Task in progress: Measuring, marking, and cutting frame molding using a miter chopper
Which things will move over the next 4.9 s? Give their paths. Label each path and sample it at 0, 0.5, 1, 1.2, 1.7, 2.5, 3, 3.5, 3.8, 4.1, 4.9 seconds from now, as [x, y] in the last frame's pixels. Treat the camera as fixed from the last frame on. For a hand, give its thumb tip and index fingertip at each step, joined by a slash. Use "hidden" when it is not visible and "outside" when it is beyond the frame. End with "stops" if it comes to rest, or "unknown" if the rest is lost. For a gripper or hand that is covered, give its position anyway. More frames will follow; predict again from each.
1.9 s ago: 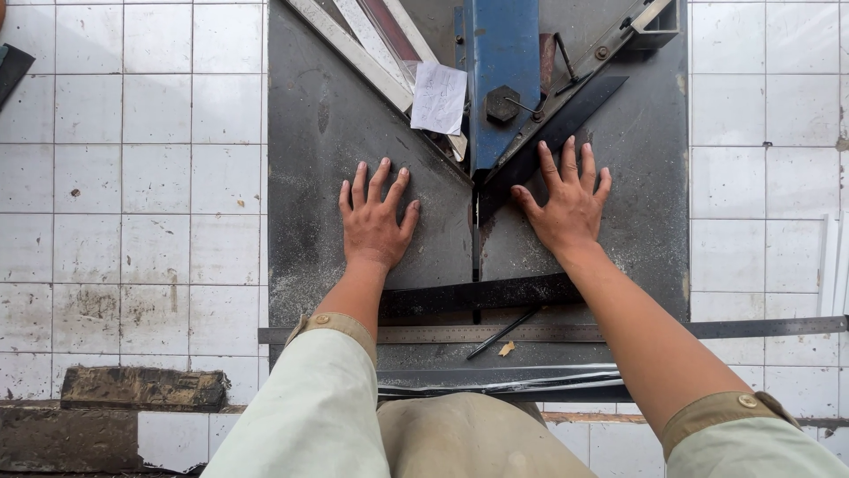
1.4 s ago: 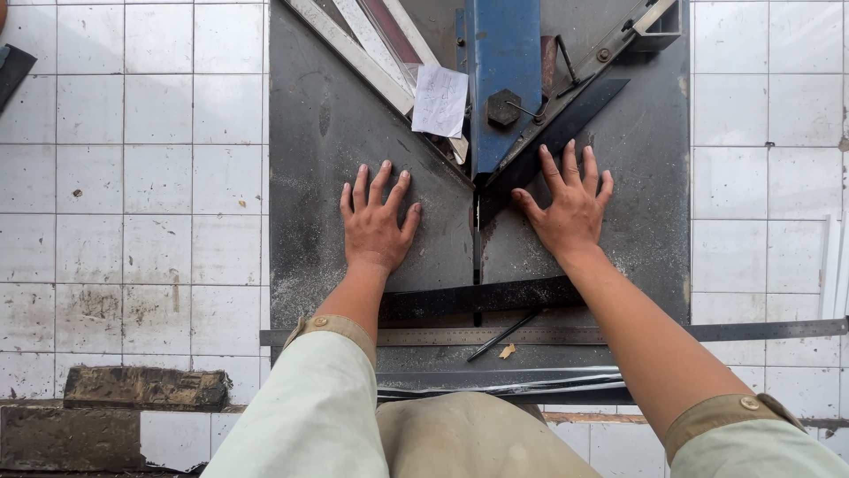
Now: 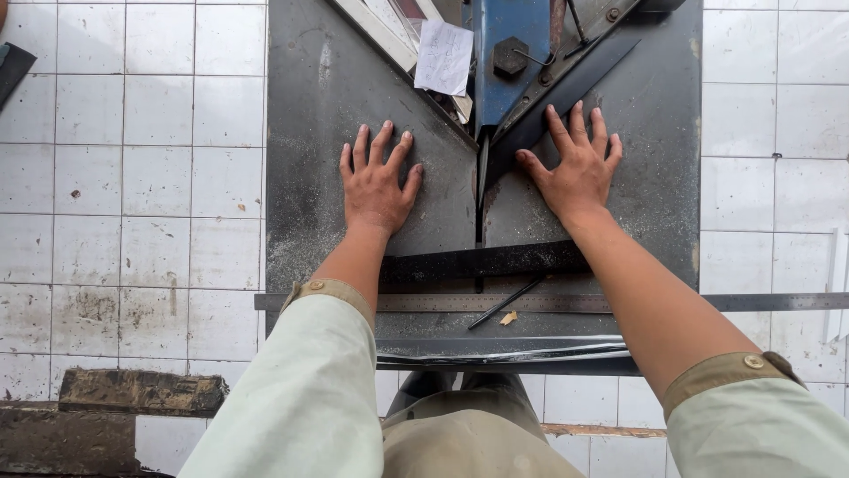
short black mitered molding: [557, 104] [557, 152] [555, 174] [557, 171] [555, 166] [555, 135] [556, 103] [555, 166] [571, 149] [579, 141] [603, 131]
metal stop block: [661, 4] [661, 4] [661, 4] [661, 4] [661, 4] [661, 4] [661, 4] [661, 4] [661, 4] [661, 4] [742, 3]
left hand: [418, 169]/[409, 138] [418, 207]/[409, 177] [417, 227]/[407, 195] [417, 226]/[407, 194] [416, 225]/[406, 193] [416, 193]/[407, 163] [417, 166]/[409, 137] [417, 215]/[410, 196] [622, 194]/[604, 154] [633, 175]/[585, 148] [669, 166]/[604, 142]
right hand: [523, 155]/[548, 111] [522, 194]/[547, 152] [520, 212]/[545, 171] [520, 211]/[546, 169] [518, 211]/[545, 169] [520, 180]/[546, 138] [522, 154]/[546, 110] [516, 210]/[541, 167] [532, 200]/[550, 174] [555, 202]/[570, 204] [620, 32]/[633, 28]

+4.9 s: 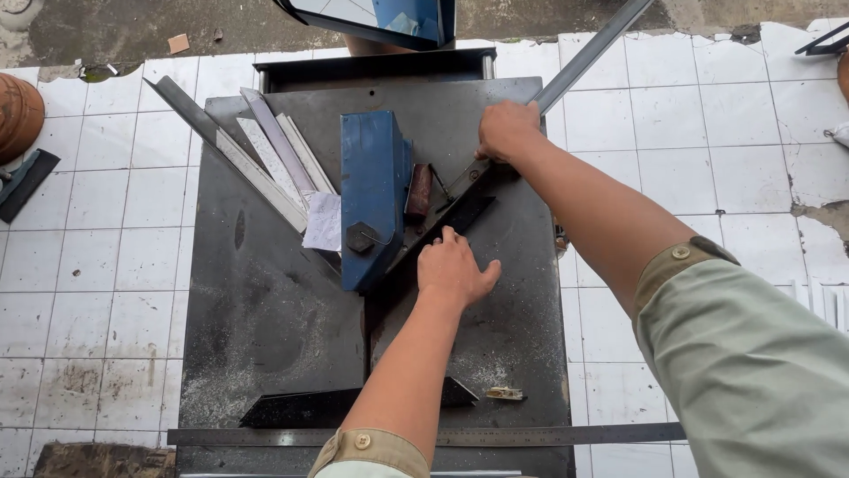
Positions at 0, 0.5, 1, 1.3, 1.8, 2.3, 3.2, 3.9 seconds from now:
short black mitered molding: [431, 242] [432, 240] [433, 244] [432, 243] [430, 241] [433, 244] [437, 245] [390, 285]
metal stop block: [511, 149] [512, 155] [509, 159] [484, 182] [482, 186] [488, 187] [491, 183] [484, 178]
left hand: [497, 266]/[456, 242] [499, 261]/[456, 249] [500, 266]/[459, 243] [499, 272]/[458, 241] [497, 275]/[458, 244] [497, 274]/[459, 245] [499, 276]/[462, 248] [478, 241]/[494, 237]
right hand: [477, 149]/[489, 145] [485, 139]/[506, 126] [492, 121]/[488, 121] [469, 150]/[467, 149] [451, 186]/[477, 168] [459, 182]/[480, 169] [483, 163]/[494, 158] [495, 318]/[459, 291]

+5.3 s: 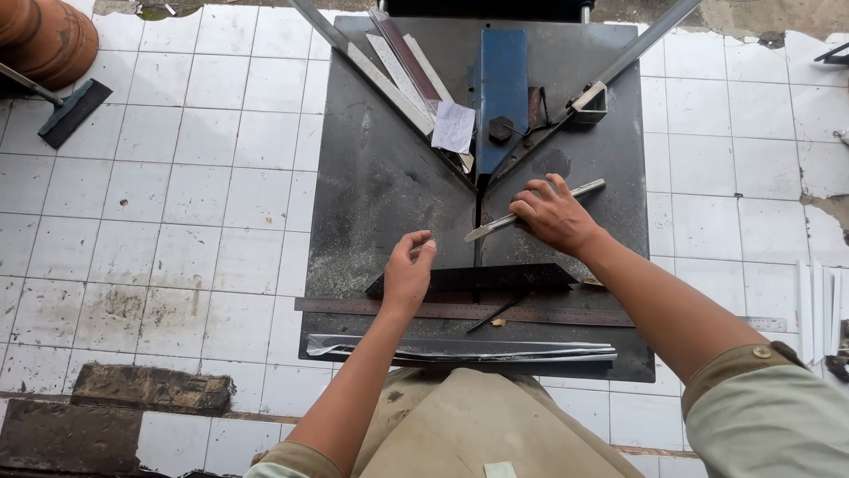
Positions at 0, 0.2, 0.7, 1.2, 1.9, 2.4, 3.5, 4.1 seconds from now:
short black mitered molding: [535, 211] [540, 223] [567, 239] [506, 277] [490, 276] stops
long black molding with white film: [460, 349] [460, 349] [460, 349] [460, 349] [465, 358] [432, 324] [416, 132] [416, 134]
left hand: [432, 243]/[430, 234] [440, 245]/[435, 228] [444, 241]/[447, 244] [325, 262]/[353, 281] [452, 379]/[459, 346] [393, 336]/[406, 308] [449, 206]/[432, 164] [446, 216]/[447, 175]
right hand: [517, 221]/[518, 208] [511, 230]/[505, 222] [514, 253]/[487, 231] [506, 290]/[493, 262] [504, 381]/[499, 353] [527, 348]/[525, 314] [558, 203]/[574, 175] [556, 207]/[574, 182]

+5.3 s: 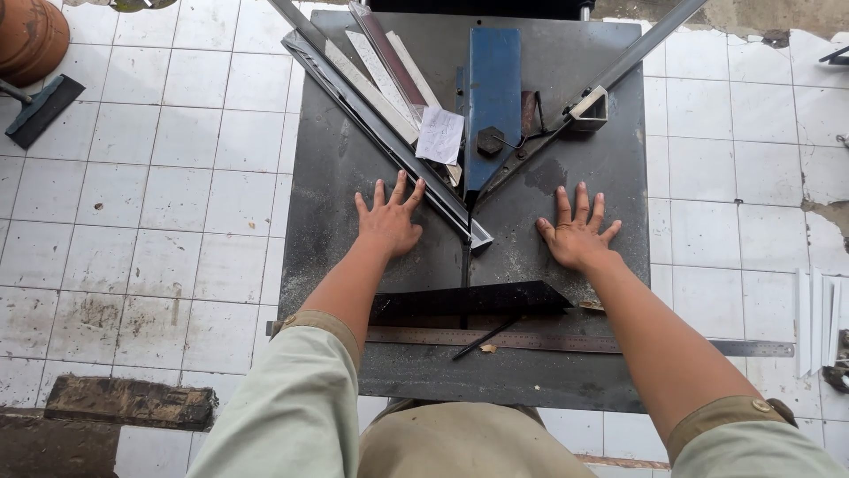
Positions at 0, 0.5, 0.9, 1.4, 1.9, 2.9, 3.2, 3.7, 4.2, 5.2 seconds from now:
short black mitered molding: [471, 297] [471, 297] [471, 297] [471, 297] [471, 297] [471, 297] [471, 297] [468, 324] [478, 327] [478, 327]
long black molding with white film: [386, 141] [374, 146] [374, 151] [372, 149] [369, 156] [407, 251] [420, 251] [426, 274] [437, 258] [470, 221]
small triangular molding offcut: [480, 238] [512, 247] [533, 242] [547, 246] [547, 246] [547, 246] [547, 246] [547, 246] [547, 246] hidden
left hand: [412, 230]/[421, 182] [420, 235]/[426, 197] [440, 232]/[432, 227] [440, 225]/[434, 221] [375, 187]/[374, 187] [417, 263]/[415, 230] [425, 267]/[422, 230] [421, 290]/[423, 261] [439, 271]/[435, 239] [440, 280]/[429, 240]
right hand: [541, 218]/[561, 190] [527, 262]/[521, 238] [527, 251]/[533, 229] [487, 248]/[492, 235] [446, 265]/[461, 242] [520, 235]/[522, 235] [471, 309]/[468, 276] [488, 344]/[459, 308] [488, 243]/[507, 215] [515, 188]/[540, 166]

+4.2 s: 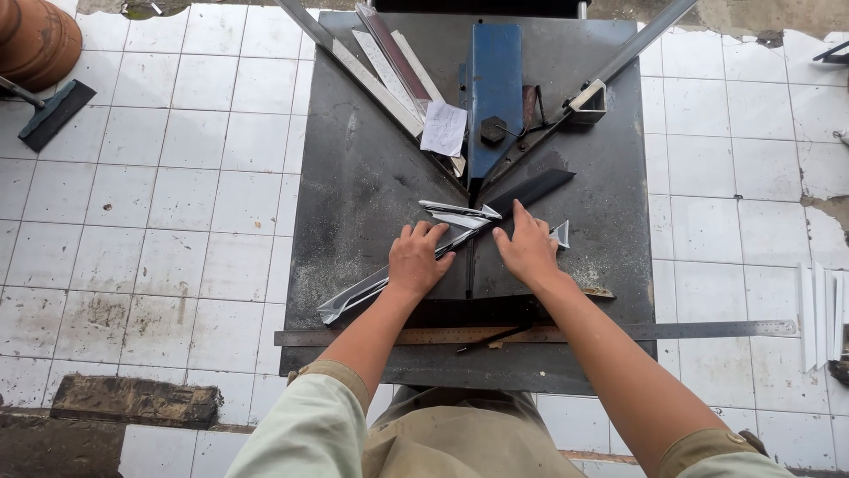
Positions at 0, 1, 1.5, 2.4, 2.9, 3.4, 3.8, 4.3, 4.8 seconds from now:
long black molding with white film: [447, 244] [480, 205] [483, 200] [482, 202] [480, 204] [481, 205] [479, 207] [479, 205] [482, 199]
left hand: [449, 258]/[445, 227] [450, 265]/[439, 226] [443, 260]/[438, 240] [445, 258]/[441, 244] stops
right hand: [496, 229]/[514, 203] [522, 176]/[545, 155] [518, 174]/[540, 155] [521, 181]/[539, 157] [507, 187]/[525, 171] [517, 176]/[523, 177] [531, 192]/[525, 179] [520, 195]/[522, 182] [517, 191]/[521, 178]

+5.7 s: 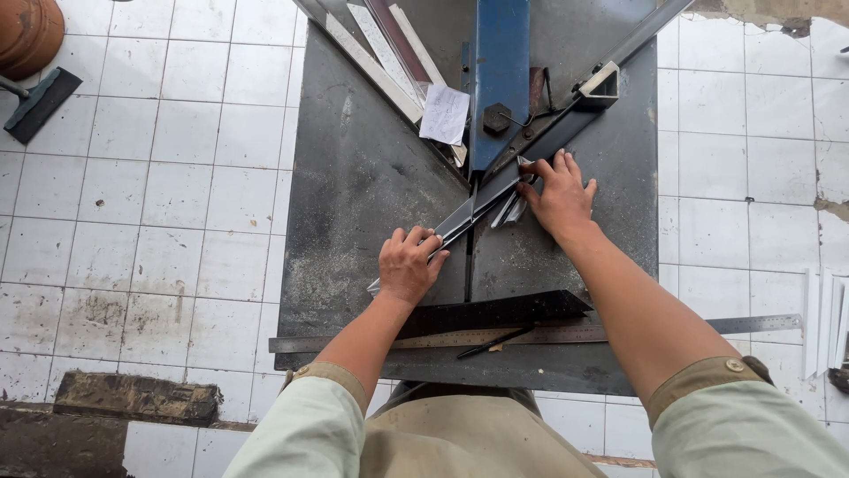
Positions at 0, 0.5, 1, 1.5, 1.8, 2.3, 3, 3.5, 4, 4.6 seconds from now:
long black molding with white film: [491, 194] [515, 206] [567, 244] [587, 229] stops
molding offcut with white film: [431, 239] [428, 271] [424, 256] [462, 232] [465, 217] [461, 209] [471, 247] [467, 225] [460, 202] [420, 221]
short molding scrap pieces: hidden hidden hidden hidden hidden hidden hidden hidden [496, 203] [533, 224]
left hand: [444, 253]/[437, 245] [427, 293]/[428, 272] [422, 272]/[435, 249] [424, 248]/[424, 231] [428, 229]/[425, 217] [430, 226]/[426, 213] [458, 264]/[457, 230] [442, 234]/[438, 217] [442, 217]/[439, 200] [426, 242]/[406, 222]
right hand: [522, 184]/[529, 173] [521, 213]/[530, 202] [573, 251]/[587, 243] [505, 246]/[514, 223] [507, 229]/[519, 211] [507, 225]/[518, 205] [504, 264]/[512, 228] [499, 236]/[506, 213] [498, 218]/[508, 197] [538, 242]/[533, 205]

